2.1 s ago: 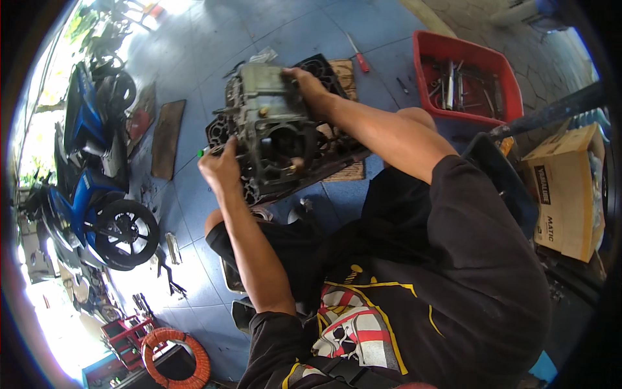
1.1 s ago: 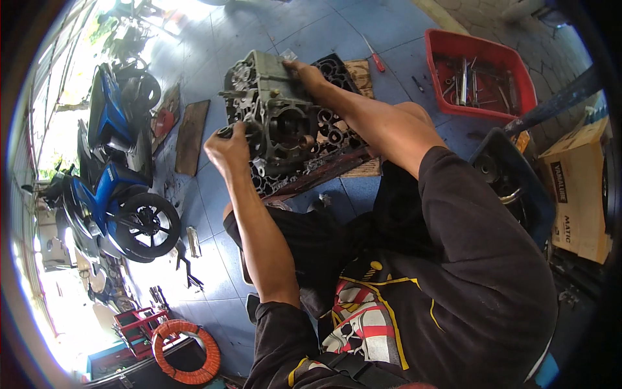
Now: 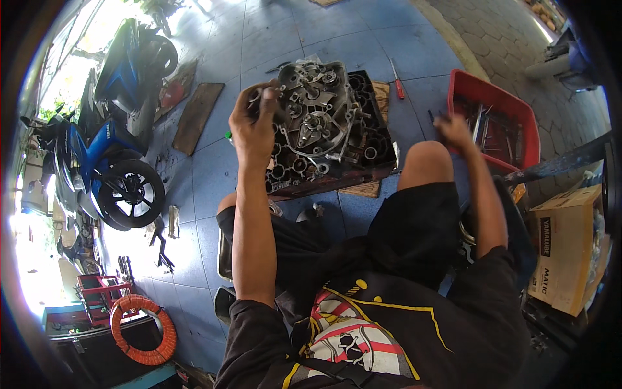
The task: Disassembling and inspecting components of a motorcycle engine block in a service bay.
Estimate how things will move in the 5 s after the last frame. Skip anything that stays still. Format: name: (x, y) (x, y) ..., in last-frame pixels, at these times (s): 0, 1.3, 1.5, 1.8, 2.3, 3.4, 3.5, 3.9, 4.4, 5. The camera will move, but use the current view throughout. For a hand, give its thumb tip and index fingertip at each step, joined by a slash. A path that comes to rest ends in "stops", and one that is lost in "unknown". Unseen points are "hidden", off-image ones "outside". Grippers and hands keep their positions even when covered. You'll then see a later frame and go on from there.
dark metal hammer: hidden (466, 143) (449, 56) (294, 98) (223, 2) outside (298, 94) (439, 88) (407, 170) (419, 170)
steel socket: (256, 100) (316, 98) (310, 100) (318, 98) (330, 95) (320, 98) (323, 108) (256, 109) (356, 230) (368, 202)
left hand: (274, 88)/(276, 88) (326, 97)/(322, 95) (320, 100)/(315, 100) (328, 105)/(312, 98) (331, 103)/(315, 102) (328, 104)/(317, 95) (328, 106)/(311, 86) (267, 103)/(270, 100) (352, 232)/(352, 229) (304, 128)/(309, 104)
right hand: (434, 123)/(441, 122) (457, 146)/(455, 152) (438, 77)/(443, 73) (308, 112)/(334, 97) (234, 24)/(273, 25) (262, 78)/(296, 63) (308, 94)/(344, 81) (431, 92)/(445, 105) (417, 150)/(422, 153) (362, 140)/(366, 142)

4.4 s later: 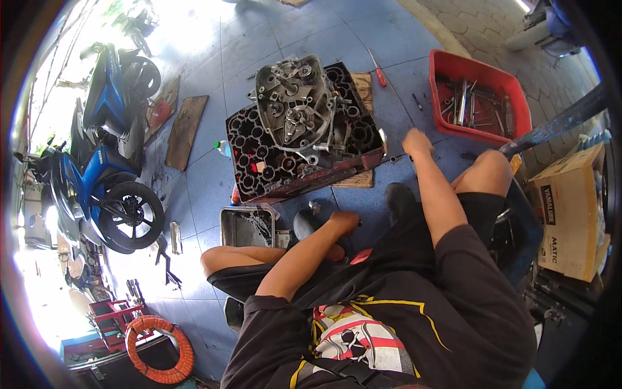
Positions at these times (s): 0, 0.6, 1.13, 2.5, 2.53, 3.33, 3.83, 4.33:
grey metal engine crankcase: (296, 105) (302, 101) (304, 101) (295, 109) (294, 108) (302, 108) (301, 105) (287, 85)
steel socket: (357, 222) (364, 192) stops
left hand: (353, 225)/(352, 221) (288, 124)/(290, 100) (294, 118)/(293, 106) (270, 82)/(266, 93) (269, 83)/(265, 94) (285, 51)/(293, 72) (259, 58)/(260, 67) (219, 63)/(220, 82)
right hand: (407, 135)/(414, 137) (349, 130)/(354, 131) (349, 130)/(348, 131) (335, 97)/(338, 101) (335, 97)/(339, 101) (356, 100)/(361, 104) (334, 98)/(343, 97) (305, 51)/(320, 53)

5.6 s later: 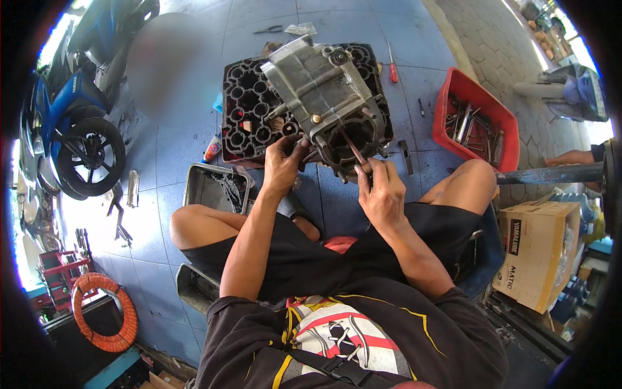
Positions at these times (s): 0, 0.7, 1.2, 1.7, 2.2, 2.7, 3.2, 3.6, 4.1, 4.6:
left hand: (305, 139)/(306, 140) (309, 141)/(308, 139) (300, 135)/(307, 146) (304, 140)/(304, 142) (304, 137)/(309, 143) (301, 138)/(304, 151) (298, 140)/(303, 150) (296, 140)/(299, 151) (300, 144)/(300, 144) (301, 142)/(300, 139)
right hand: (359, 169)/(369, 161) (346, 142)/(357, 140) (349, 150)/(359, 148) (348, 151)/(357, 150) (346, 148)/(357, 149) (354, 156)/(362, 153) (351, 152)/(359, 150) (349, 153)/(358, 153) (352, 161)/(361, 159) (345, 146)/(353, 145)

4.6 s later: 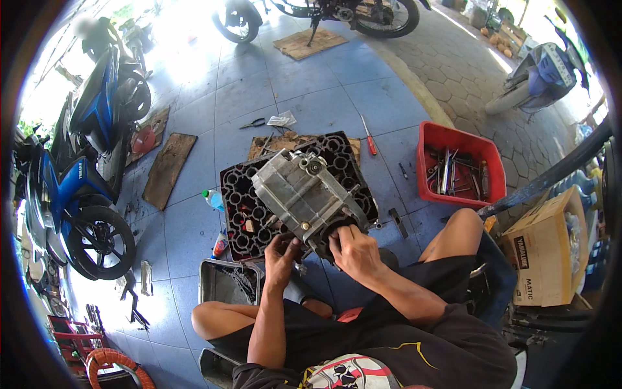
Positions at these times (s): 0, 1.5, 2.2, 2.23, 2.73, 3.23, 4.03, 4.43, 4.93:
grey metal engine crankcase: (308, 199) (302, 208) (305, 206) (304, 205) (316, 193) (313, 206) (323, 207) (331, 188) (342, 187)
left hand: (297, 240)/(296, 236) (288, 234)/(295, 239) (299, 243)/(299, 240) (298, 244)/(299, 241) (302, 244)/(301, 238) (288, 232)/(288, 226) (291, 231)/(291, 234) (291, 213)/(286, 214) (292, 193)/(282, 214)
right hand: (334, 240)/(340, 238) (343, 246)/(352, 244) (344, 242)/(352, 239) (343, 241)/(350, 238) (346, 243)/(350, 243) (326, 238)/(336, 235) (325, 235)/(336, 232) (334, 218)/(343, 216) (339, 201)/(349, 202)

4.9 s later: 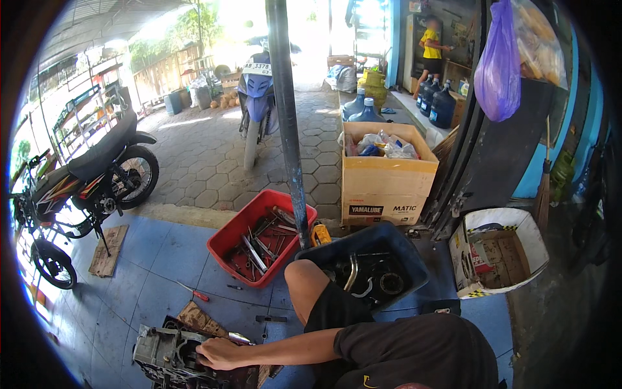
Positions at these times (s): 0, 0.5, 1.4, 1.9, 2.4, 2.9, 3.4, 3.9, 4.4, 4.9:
grey metal engine crankcase: (180, 360) (169, 346) (179, 347) (177, 349) (170, 340) (178, 378) (181, 376) (171, 378) stops
dark metal hammer: (269, 321) (269, 321) (269, 321) (269, 321) (269, 321) (269, 321) (269, 321) (269, 321) (265, 317) (256, 302)
steel socket: hidden hidden hidden hidden (260, 372) (260, 372) (260, 372) (260, 372) (278, 371) (241, 374)
left hand: (185, 382)/outside (170, 353)/(173, 366) (152, 346)/(142, 353) (131, 330)/(148, 337) (111, 332)/(118, 330) (109, 359)/(118, 364) (123, 359)/(132, 365) (209, 372)/(200, 365) (282, 368)/(273, 365) (254, 386)/(237, 382)
right hand: (201, 363)/(208, 356) (189, 329)/(199, 323) (188, 314)/(192, 319) (189, 314)/(194, 319) (188, 318)/(193, 316) (196, 357)/(177, 355) (195, 359)/(201, 349) (255, 301)/(255, 296) (270, 321)/(267, 311) (248, 291)/(251, 298)

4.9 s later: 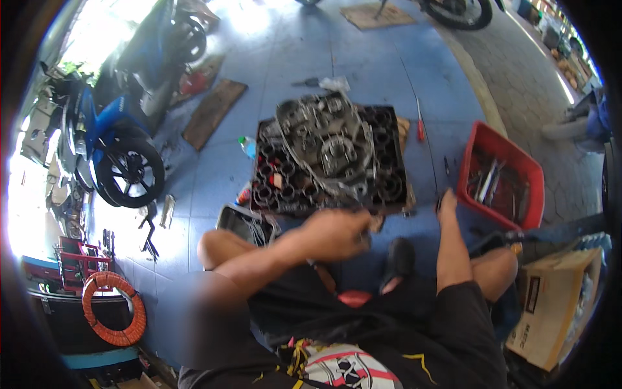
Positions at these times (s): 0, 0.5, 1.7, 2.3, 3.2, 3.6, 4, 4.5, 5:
dark metal hammer: (442, 201) (431, 145) (180, 62) (272, 124) (427, 220) (438, 225) hidden hidden hidden
steel socket: (373, 224) (327, 116) (341, 125) (331, 144) (362, 262) (368, 264) hidden hidden hidden
left hand: (366, 246)/(363, 223) (345, 126)/(334, 120) (355, 132)/(344, 126) (352, 140)/(342, 128) (360, 265)/(360, 260) (333, 181)/(323, 171) (341, 156)/(346, 142) (344, 152)/(339, 140) (344, 154)/(349, 135)
right hand: (448, 186)/(442, 191) (462, 127)/(459, 117) (310, 51)/(301, 14) (343, 130)/(331, 96) (418, 223)/(430, 219) (379, 157)/(378, 160) (377, 158)/(374, 155) (380, 150)/(378, 150) (398, 153)/(396, 154)

